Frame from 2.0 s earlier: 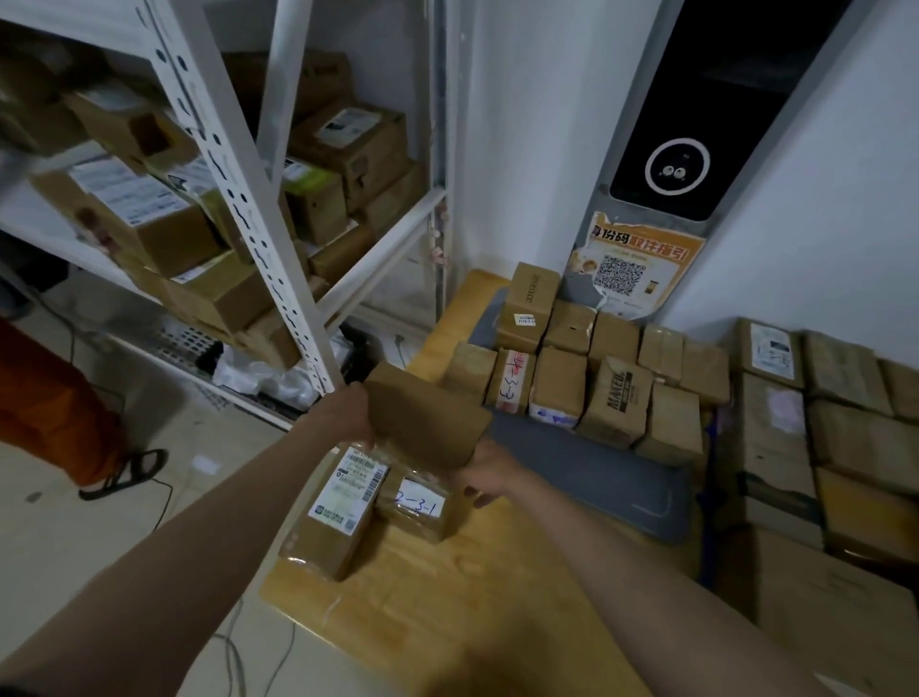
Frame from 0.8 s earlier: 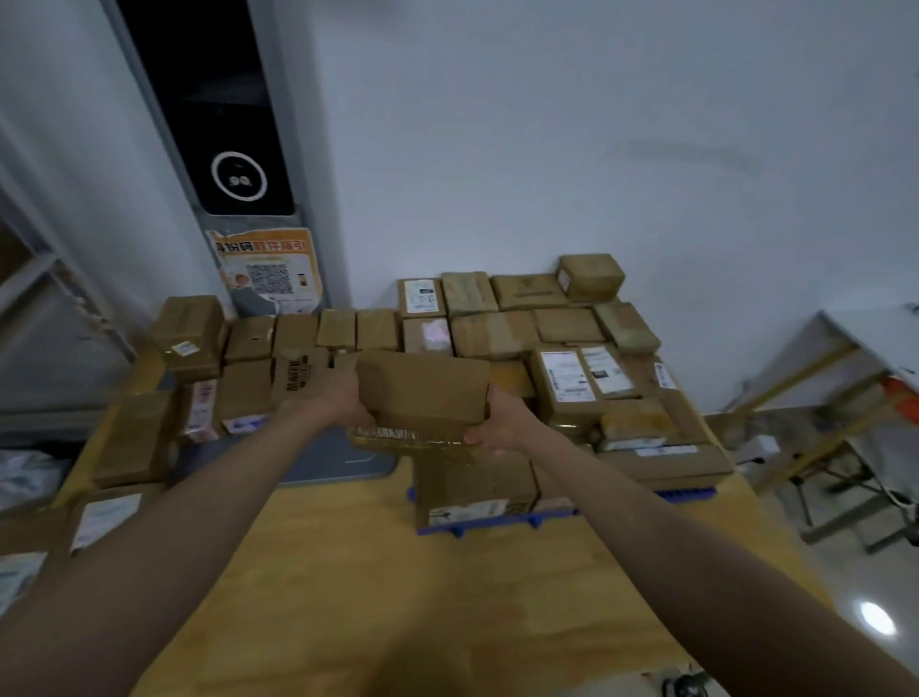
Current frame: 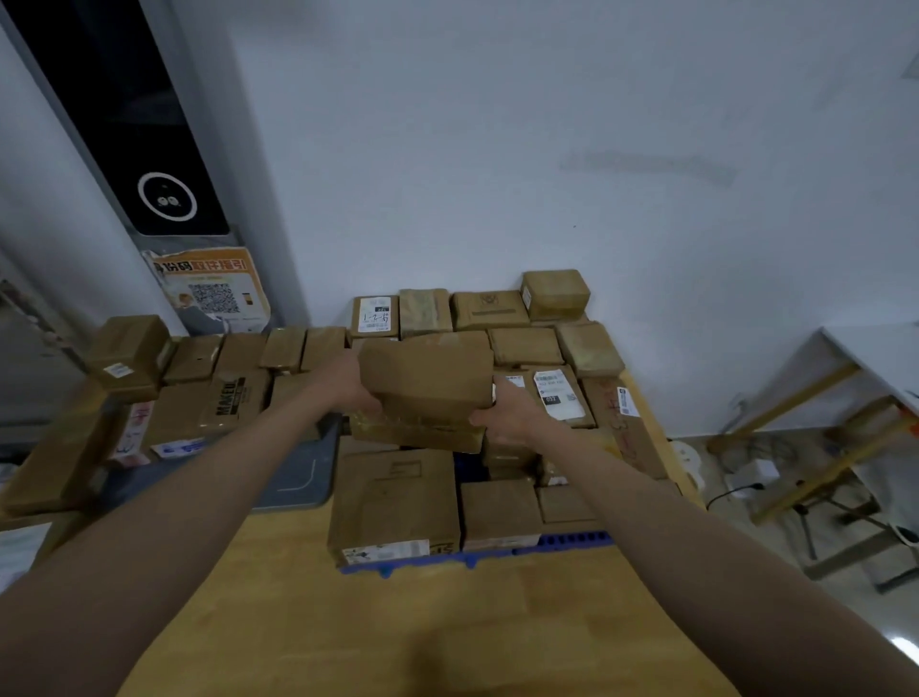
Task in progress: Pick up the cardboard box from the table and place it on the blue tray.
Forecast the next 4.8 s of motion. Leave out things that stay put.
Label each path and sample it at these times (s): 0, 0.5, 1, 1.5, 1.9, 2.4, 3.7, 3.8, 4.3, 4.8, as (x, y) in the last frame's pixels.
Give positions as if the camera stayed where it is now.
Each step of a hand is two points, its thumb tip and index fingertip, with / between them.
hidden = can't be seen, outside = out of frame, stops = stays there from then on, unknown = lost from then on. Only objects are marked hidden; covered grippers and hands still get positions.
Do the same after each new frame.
wide cardboard box with barcode label: (425, 388) (463, 335) (468, 291) (460, 290) (461, 286) stops
left hand: (382, 413)/(376, 376) (434, 343)/(408, 317) (450, 284)/(421, 272) (440, 288)/(419, 248) (437, 300)/(415, 245) (418, 326)/(416, 288) (272, 436)/(269, 397) (245, 448)/(239, 414) (96, 497)/(88, 463) outside
right hand: (470, 415)/(482, 387) (506, 336)/(514, 323) (502, 281)/(517, 268) (496, 286)/(502, 261) (499, 295)/(512, 254) (500, 299)/(494, 282) (379, 392)/(370, 363) (362, 396)/(353, 369) (246, 416)/(240, 398) (98, 515)/(122, 489)

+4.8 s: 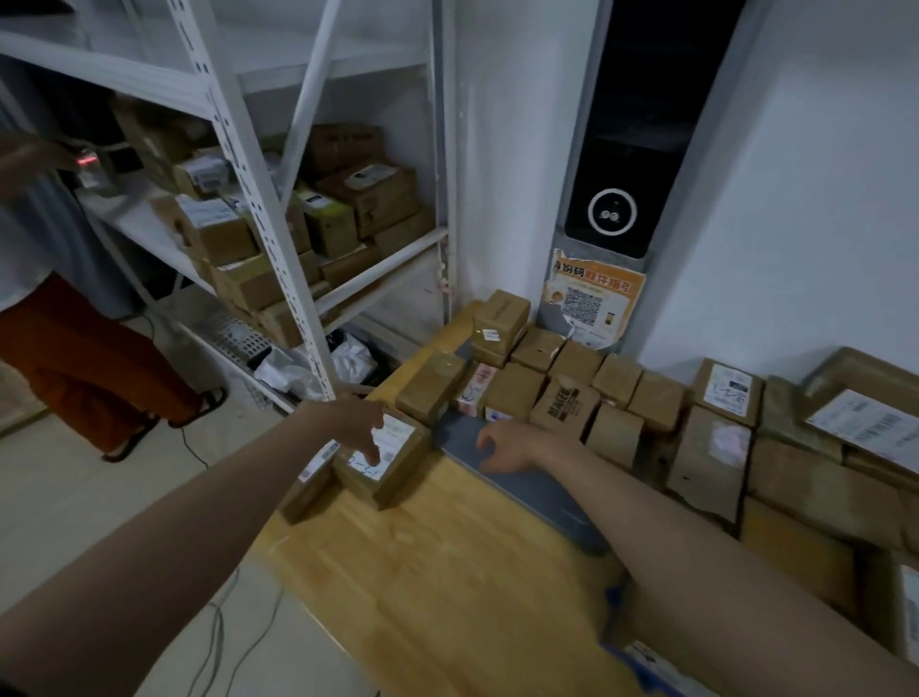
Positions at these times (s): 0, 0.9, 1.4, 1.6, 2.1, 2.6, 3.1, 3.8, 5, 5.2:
cardboard box marked 2-3-1: (382, 451) (383, 441) (406, 484) (426, 493) (519, 495) (649, 536) (791, 604) (813, 543) (787, 533) (797, 534)
left hand: (381, 459)/(380, 420) (356, 486)/(360, 442) (375, 525)/(375, 474) (390, 534)/(395, 477) (473, 537)/(498, 475) (609, 598)/(601, 505) (767, 695)/(743, 579) (833, 607)/(825, 554) (774, 575)/(767, 528) (768, 579)/(770, 546)
right hand: (479, 466)/(489, 449) (364, 473)/(384, 465) (395, 517)/(428, 493) (417, 531)/(452, 496) (506, 550)/(552, 491) (650, 633)/(721, 549) outside/(875, 654) (876, 649)/(882, 585) (853, 626)/(863, 582) (885, 634)/(889, 584)

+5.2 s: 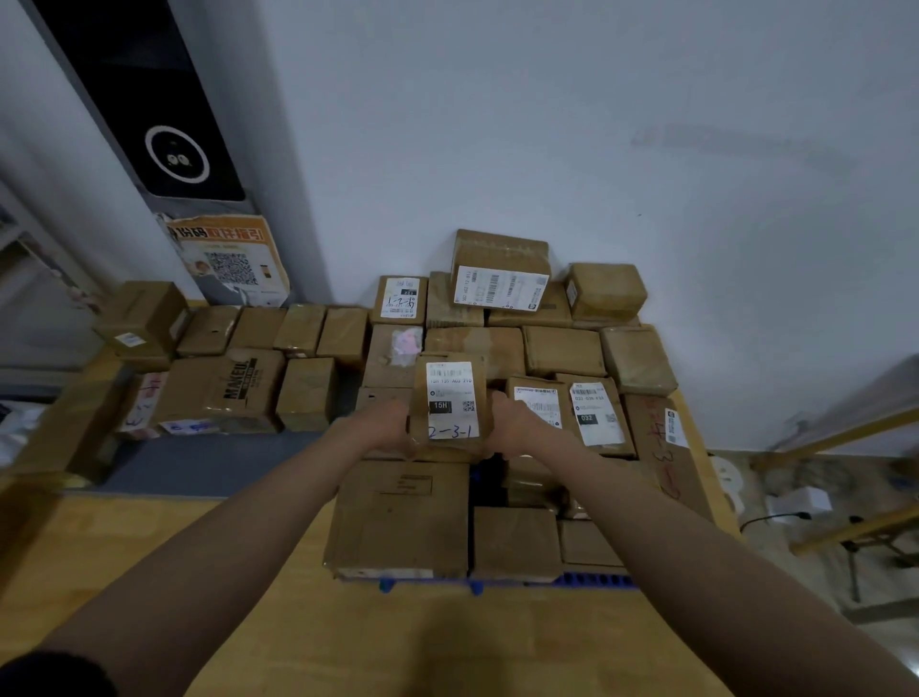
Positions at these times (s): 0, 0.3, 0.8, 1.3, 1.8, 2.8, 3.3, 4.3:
long cardboard box with red-cornered label: outside outside outside outside outside outside (71, 639) (199, 592)
left hand: (413, 457)/(416, 427) (393, 477)/(386, 422) (230, 610)/(219, 537) (61, 663)/(57, 595) outside outside outside outside/(154, 626)
right hand: (484, 454)/(490, 412) (482, 477)/(470, 430) (356, 568)/(339, 515) (168, 609)/(176, 548) outside/(27, 620) outside/(20, 645) outside/(70, 657) outside/(214, 620)

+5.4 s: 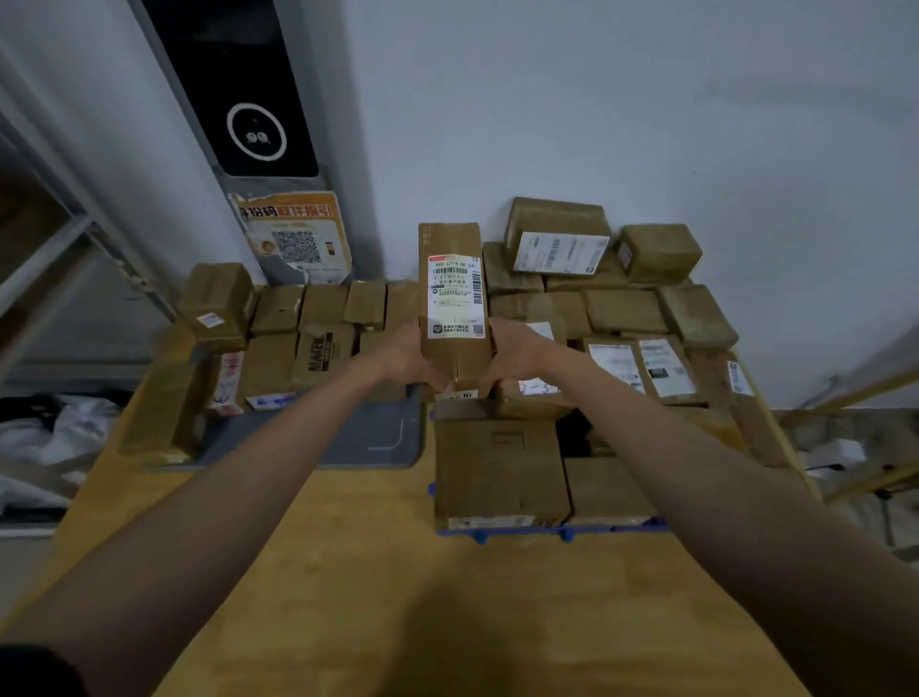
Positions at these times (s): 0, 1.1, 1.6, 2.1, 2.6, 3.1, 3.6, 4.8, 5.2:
long cardboard box with red-cornered label: (454, 305) (468, 264) stops
narrow taped box with yellowish label: (165, 411) (165, 411) (165, 411) (165, 411) (165, 411) (165, 411) (169, 404) (225, 498) (394, 504)
left hand: (453, 394)/(455, 341) (466, 319)/(454, 289) (452, 328)/(442, 298) (371, 388)/(364, 350) (208, 461)/(186, 444) (110, 457)/(98, 418) (143, 455)/(130, 415) (203, 569)/(197, 526) (416, 595)/(394, 526)
right hand: (477, 387)/(470, 328) (486, 311)/(485, 298) (491, 302)/(492, 284) (449, 357)/(440, 330) (305, 409)/(304, 386) (187, 434)/(206, 415) (158, 428)/(166, 436) (220, 558)/(241, 493) (400, 582)/(430, 505)

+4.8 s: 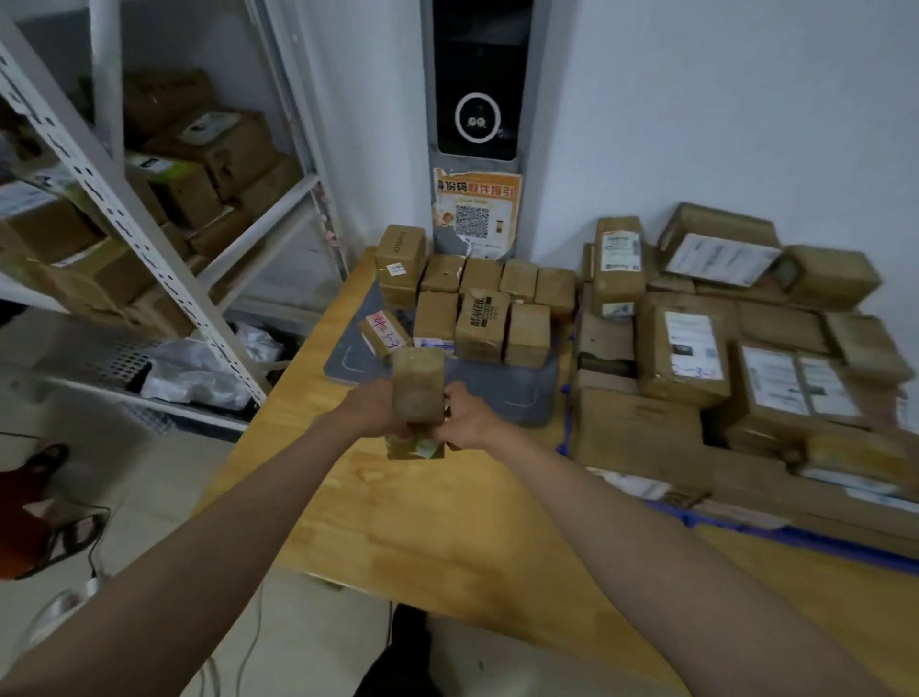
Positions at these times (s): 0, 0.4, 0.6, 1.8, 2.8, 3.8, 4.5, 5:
narrow taped box with yellowish label: (418, 400) (568, 434) (619, 445) (863, 416) outside (916, 405) (905, 402) (902, 396)
left hand: (413, 440)/(406, 410) (600, 494)/(576, 442) (669, 508)/(640, 463) outside/(845, 388) outside outside/(895, 394) outside/(902, 414) (889, 438)/(886, 435)
right hand: (428, 434)/(439, 394) (579, 484)/(605, 434) (631, 495)/(656, 453) (863, 485)/(899, 444) outside outside outside outside

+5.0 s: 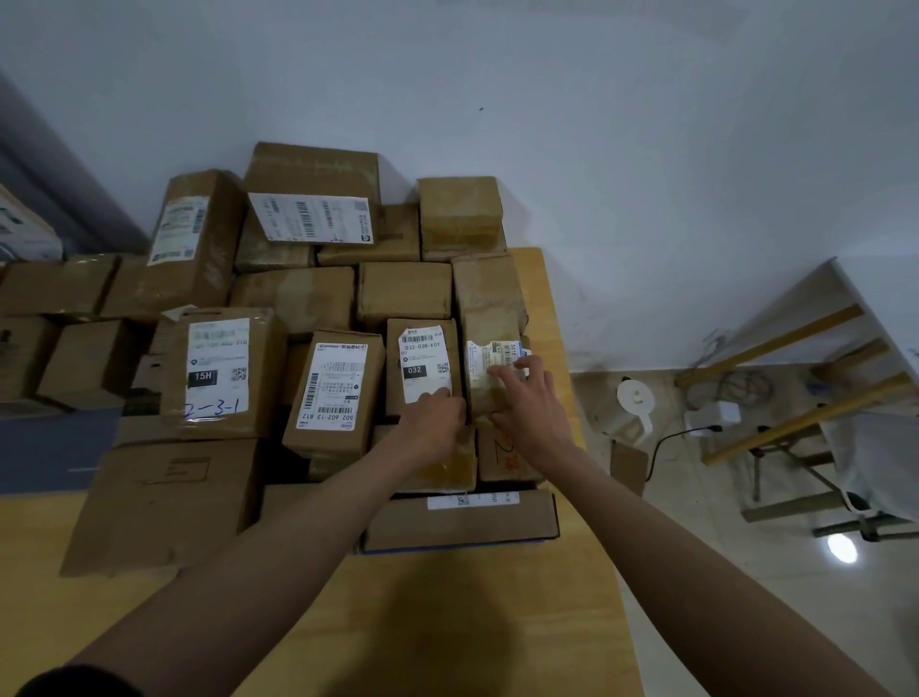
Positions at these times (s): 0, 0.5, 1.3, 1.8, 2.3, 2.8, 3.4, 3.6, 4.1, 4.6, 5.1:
long flat cardboard box: (461, 519) (461, 519) (461, 519) (461, 519) (461, 519) (461, 519) (467, 518) (467, 514) (437, 527) (437, 544) (437, 544)
left hand: (455, 425)/(460, 418) (452, 488)/(447, 405) (442, 482)/(447, 404) (445, 481)/(444, 409) (445, 483)/(447, 408) (439, 469)/(446, 405) (397, 534)/(408, 492) (391, 523)/(403, 492) (362, 529)/(384, 497) (8, 671)/(19, 615) outside
right hand: (497, 416)/(496, 370) (502, 420)/(514, 365) (536, 415)/(525, 398) (548, 412)/(538, 393) (471, 408)/(516, 368) (497, 436)/(541, 376) (523, 525)/(531, 498) (527, 523)/(534, 494) (487, 538)/(496, 512) (194, 627)/(207, 591) outside

